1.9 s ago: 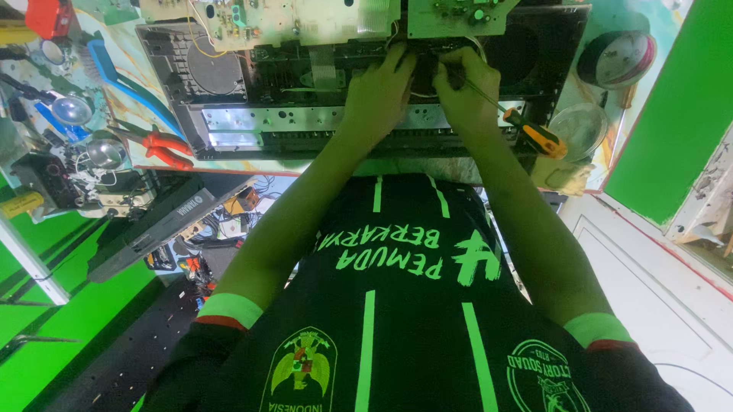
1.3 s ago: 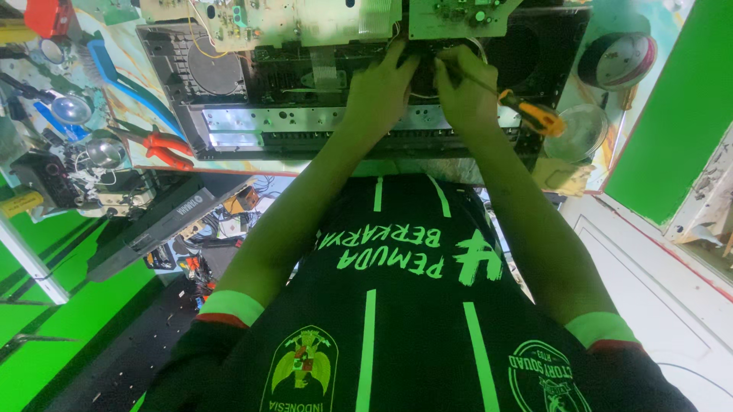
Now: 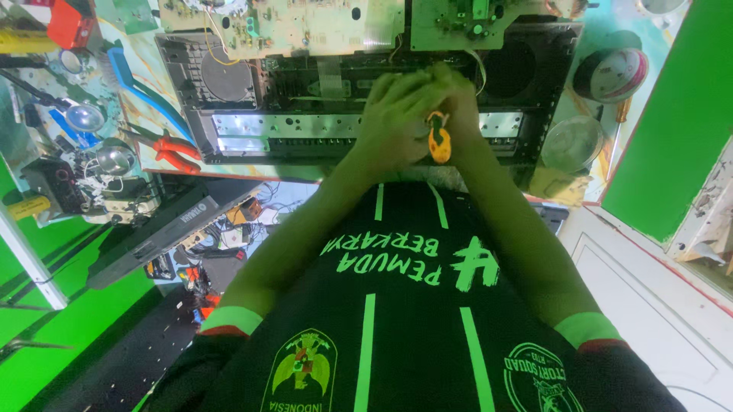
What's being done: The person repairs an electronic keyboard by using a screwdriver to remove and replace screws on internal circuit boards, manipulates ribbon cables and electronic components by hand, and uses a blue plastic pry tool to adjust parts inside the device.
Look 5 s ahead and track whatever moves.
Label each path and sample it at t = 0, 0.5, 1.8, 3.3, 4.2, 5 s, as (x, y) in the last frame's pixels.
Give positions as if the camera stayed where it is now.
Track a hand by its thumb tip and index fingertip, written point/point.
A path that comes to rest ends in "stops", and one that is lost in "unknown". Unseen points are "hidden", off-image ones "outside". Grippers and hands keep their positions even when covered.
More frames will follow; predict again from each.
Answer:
orange and black screwdriver: (438, 124) (433, 90) hidden (437, 69) (434, 81) (449, 57)
left hand: (441, 124)/(449, 87) (422, 89)/(432, 63) (432, 78)/(441, 51) (436, 74)/(437, 50) (427, 95)/(428, 103) (440, 74)/(449, 52)
right hand: (437, 87)/(428, 88) (470, 81)/(461, 54) (461, 80)/(451, 53) (458, 81)/(451, 44) (427, 96)/(440, 64) (459, 76)/(459, 40)

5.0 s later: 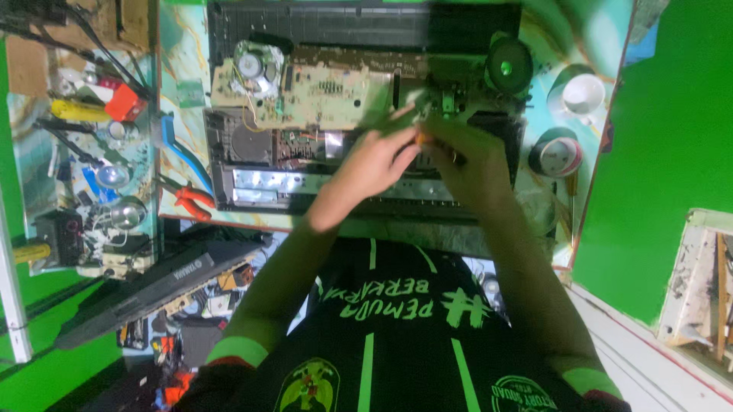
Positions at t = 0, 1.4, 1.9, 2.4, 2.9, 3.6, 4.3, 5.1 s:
orange and black screwdriver: (421, 136) (425, 138) (422, 133) (415, 138) (421, 133) (348, 154) (321, 199) (344, 200)
left hand: (416, 150)/(422, 135) (414, 151)/(418, 133) (419, 149)/(420, 134) (412, 146)/(417, 132) (415, 144)/(418, 127) (347, 147)/(354, 148) (334, 198)/(338, 196) (327, 202)/(326, 190)
right hand: (429, 149)/(427, 124) (422, 144)/(421, 121) (423, 137)/(422, 123) (423, 146)/(413, 126) (427, 139)/(419, 122) (431, 187)/(425, 174) (417, 221)/(419, 222) (437, 210)/(435, 216)

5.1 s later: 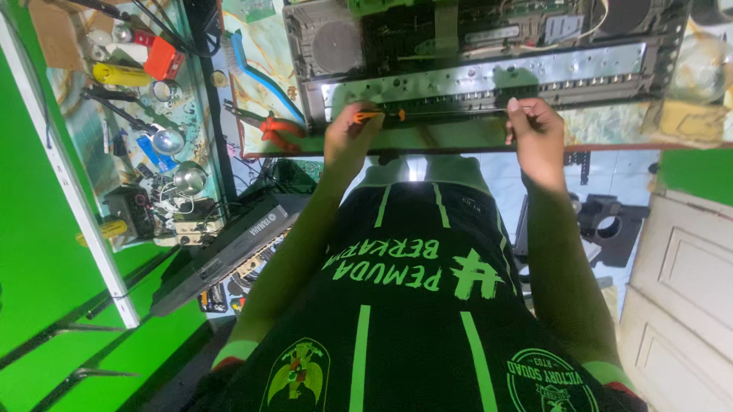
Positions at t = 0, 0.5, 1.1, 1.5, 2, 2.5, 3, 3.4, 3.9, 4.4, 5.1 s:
orange and black screwdriver: (397, 114) (419, 105) (430, 110) (431, 101) stops
blue plastic brush tool: (261, 79) (261, 79) (261, 79) (261, 79) (261, 79) (261, 79) (261, 79) (261, 79) (261, 79) (203, 42) (196, 46)
left hand: (379, 117)/(376, 105) (406, 112)/(398, 96) (411, 114)/(409, 110) (403, 120)/(414, 105) (405, 127)/(416, 110) (414, 122)/(418, 107) (424, 104)/(421, 104) (376, 100)/(371, 104) (273, 100)/(264, 79) (232, 56)/(212, 25) (232, 51)/(202, 22)
right hand: (510, 104)/(507, 113) (512, 100)/(515, 92) (526, 102)/(530, 92) (518, 102)/(516, 89) (511, 96)/(511, 87) (501, 102)/(499, 92) (504, 95)/(512, 101) (449, 78)/(450, 83) (335, 75)/(330, 64) (262, 80)/(262, 59) (270, 96)/(263, 76)

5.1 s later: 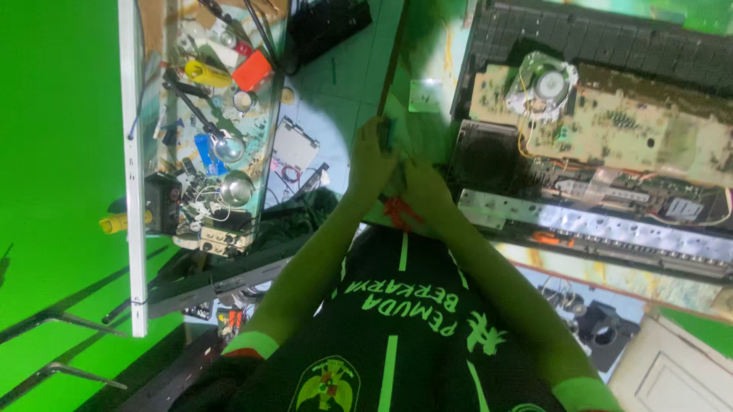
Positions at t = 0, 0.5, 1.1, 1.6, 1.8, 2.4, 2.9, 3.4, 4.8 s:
blue plastic brush tool: (396, 154) (487, 185) (593, 191) (573, 176) (572, 174) (564, 175) (570, 172) (577, 174) (571, 170)
left hand: (396, 144)/(381, 114) (464, 173)/(458, 138) (513, 191)/(517, 168) (517, 172)/(512, 154) (516, 172)/(514, 151) (508, 180)/(513, 155) (506, 176)/(510, 150) (505, 177)/(509, 146) (496, 176)/(501, 159)
right hand: (406, 182)/(405, 163) (489, 193)/(486, 172) (592, 208)/(584, 190) (576, 187)/(566, 185) (578, 182)/(565, 166) (568, 190)/(558, 169) (568, 189)/(566, 164) (571, 184)/(570, 165) (583, 188)/(566, 166)

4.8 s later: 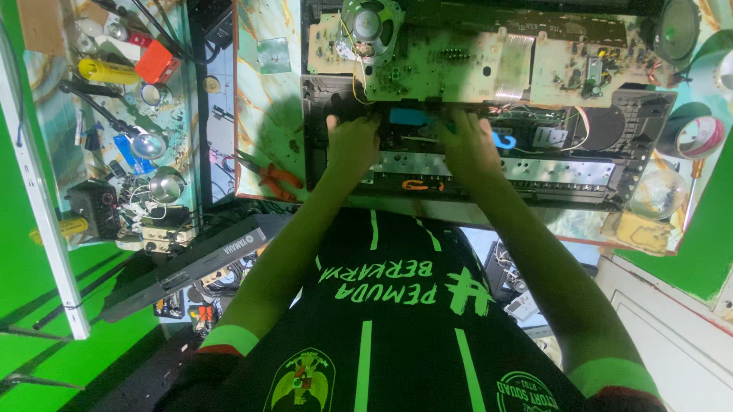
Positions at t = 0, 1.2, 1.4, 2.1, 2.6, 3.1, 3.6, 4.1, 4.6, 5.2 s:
blue plastic brush tool: (449, 125) (451, 123) (434, 120) (429, 124) (429, 118) (449, 122) (447, 123) (460, 131) (497, 174) (521, 141)
left hand: (375, 137)/(378, 120) (374, 137)/(378, 114) (374, 138)/(376, 121) (374, 140)/(380, 120) (373, 141)/(375, 121) (373, 137)/(377, 123) (375, 136)/(374, 129) (383, 133)/(385, 117) (398, 137)/(400, 114) (428, 125)/(416, 108)
right hand: (455, 140)/(435, 120) (454, 141)/(437, 118) (440, 135)/(424, 113) (432, 139)/(417, 115) (429, 134)/(416, 111) (447, 131)/(432, 110) (443, 133)/(429, 112) (458, 147)/(452, 135) (494, 185)/(492, 166) (520, 152)/(521, 131)

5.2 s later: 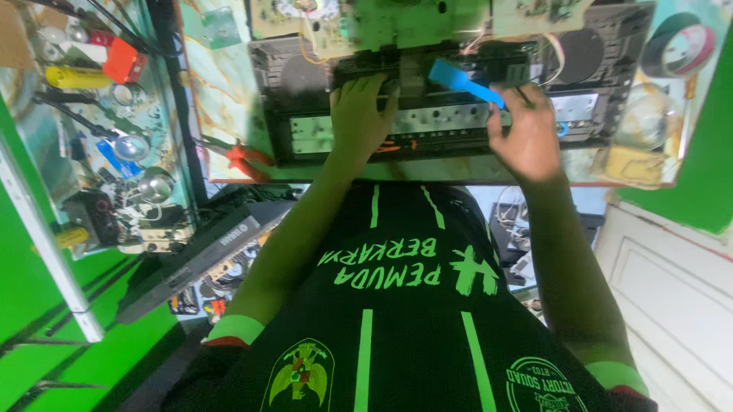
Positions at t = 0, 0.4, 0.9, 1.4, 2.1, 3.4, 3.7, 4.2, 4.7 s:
blue plastic brush tool: (495, 98) (482, 71) (472, 60) (491, 68) (487, 74) (480, 66) (492, 66) (490, 66) (466, 71)
left hand: (396, 92)/(382, 75) (409, 83)/(381, 53) (405, 96)/(382, 62) (401, 101)/(382, 70) (402, 108)/(386, 66) (406, 110)/(388, 73) (405, 104)/(389, 60) (403, 109)/(388, 68) (404, 108)/(387, 74)
right hand: (495, 111)/(494, 87) (495, 79)/(480, 70) (477, 77)/(462, 56) (505, 79)/(482, 64) (500, 85)/(479, 66) (538, 65)/(539, 57) (502, 80)/(501, 73) (500, 75)/(497, 75) (473, 77)/(468, 71)

